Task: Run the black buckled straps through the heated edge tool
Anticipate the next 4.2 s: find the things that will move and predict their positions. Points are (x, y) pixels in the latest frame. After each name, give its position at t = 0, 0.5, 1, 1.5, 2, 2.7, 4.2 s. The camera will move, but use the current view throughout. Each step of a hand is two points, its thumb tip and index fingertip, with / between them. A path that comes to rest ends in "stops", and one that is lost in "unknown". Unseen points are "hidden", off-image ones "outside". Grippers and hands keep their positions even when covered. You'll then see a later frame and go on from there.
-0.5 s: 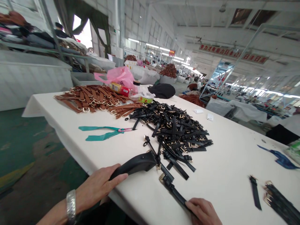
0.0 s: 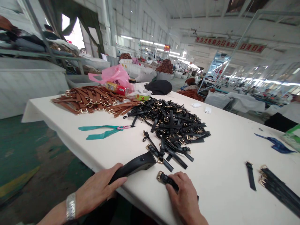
black handheld edge tool: (135, 166) (138, 174) (143, 184) (148, 181) (137, 185) (153, 181) (156, 179)
black strap with gold buckle: (175, 185) (174, 195) (174, 196) (176, 195) (176, 194) (179, 196) (180, 195)
right hand: (170, 185)/(167, 180) (168, 195)/(163, 187) (170, 195)/(166, 187) (171, 195)/(165, 190) (171, 195)/(168, 189) (177, 200)/(173, 194) (177, 198)/(174, 192)

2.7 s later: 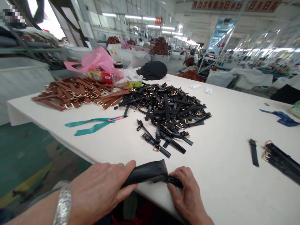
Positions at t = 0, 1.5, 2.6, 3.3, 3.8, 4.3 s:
black handheld edge tool: (145, 173) (148, 170) (117, 181) (136, 183) (121, 186) (122, 192)
black strap with gold buckle: (176, 182) (177, 181) (166, 187) (168, 191) (169, 184) (168, 185)
left hand: (133, 183)/(130, 178) (137, 178)/(133, 173) (101, 193)/(105, 186) (122, 198)/(122, 187) (106, 203)/(105, 201) (102, 209)/(106, 199)
right hand: (174, 186)/(170, 181) (174, 184)/(171, 179) (174, 189)/(167, 192) (166, 193)/(165, 192) (162, 185)/(158, 185) (160, 181)/(159, 186)

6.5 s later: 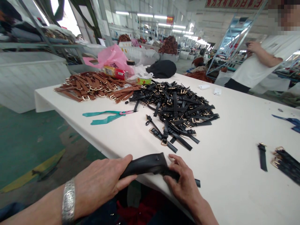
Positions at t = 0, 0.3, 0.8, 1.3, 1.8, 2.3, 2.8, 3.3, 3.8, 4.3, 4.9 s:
black handheld edge tool: (144, 165) (134, 174) (141, 163) (150, 163) (138, 170) (158, 169) (159, 165) (153, 169) (142, 153) (151, 156) (164, 163)
black strap with gold buckle: (176, 176) (176, 177) (178, 177) (181, 177) (180, 177) (183, 179) (182, 177) (182, 179) (176, 175) (177, 175) (184, 178)
left hand: (133, 174)/(129, 168) (121, 186)/(120, 181) (129, 174)/(126, 165) (140, 172)/(135, 167) (125, 182)/(124, 175) (146, 178)/(141, 172) (150, 173)/(145, 164) (143, 178)/(139, 168) (132, 163)/(127, 160) (143, 164)/(137, 161) (155, 171)/(149, 165)
right hand: (169, 176)/(167, 173) (169, 178)/(164, 172) (176, 180)/(170, 172) (176, 180)/(172, 172) (177, 178)/(173, 173) (178, 181)/(175, 174) (181, 182)/(176, 172) (180, 181)/(177, 174) (179, 180)/(175, 173) (179, 178)/(175, 174) (181, 180)/(179, 167)

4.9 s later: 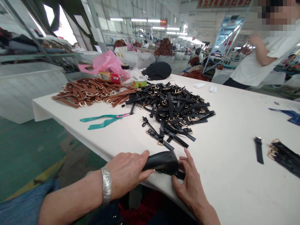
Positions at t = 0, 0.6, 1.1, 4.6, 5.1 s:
black handheld edge tool: (158, 161) (138, 165) (134, 161) hidden hidden
black strap with gold buckle: (180, 175) (174, 173) (173, 174) hidden hidden
black strap with gold buckle: (162, 132) (162, 132) (162, 132) (160, 131) (162, 140)
left hand: (150, 170)/(144, 165) (125, 176)/(122, 170) (122, 171)/(121, 166) unknown
right hand: (178, 177)/(175, 164) (174, 176)/(171, 172) (174, 175)/(172, 173) (162, 135)/(162, 134) (168, 144)/(159, 143)

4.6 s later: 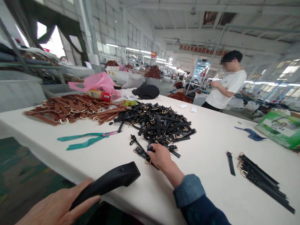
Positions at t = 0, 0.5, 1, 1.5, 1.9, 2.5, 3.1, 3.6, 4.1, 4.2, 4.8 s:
black handheld edge tool: hidden hidden (105, 190) (111, 187) (127, 184) (136, 182) (139, 183) (139, 182) (138, 180) (138, 180) (132, 181)
black strap with gold buckle: (150, 150) (151, 159) (161, 160) (164, 183) (170, 188) (171, 191) (172, 195) (170, 195) (169, 192) (168, 191) (165, 191)
black strap with gold buckle: (145, 157) (145, 159) (140, 162) stops
right hand: (151, 154)/(151, 153) (157, 163)/(148, 163) (157, 163)/(153, 165) (156, 182)/(154, 178) (161, 188)/(160, 180) (168, 192)/(164, 186) (164, 192)/(161, 190) (169, 198)/(163, 194) (163, 188)/(160, 187) (163, 187)/(160, 186) (160, 184)/(160, 187)

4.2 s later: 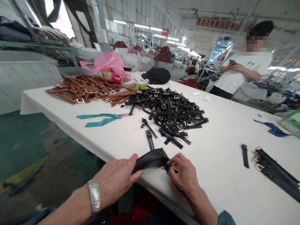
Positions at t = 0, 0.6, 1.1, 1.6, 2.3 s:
black handheld edge tool: (150, 159) (144, 159) (141, 161) (144, 163) (148, 166)
left hand: (142, 170)/(135, 166) (134, 170)/(128, 167) (130, 173)/(126, 167) (133, 175)/(128, 171) (138, 177)/(132, 172)
right hand: (173, 168)/(169, 167) (169, 165)/(170, 168) (164, 162)/(163, 168) (174, 168)/(172, 167) (173, 167)/(173, 172)

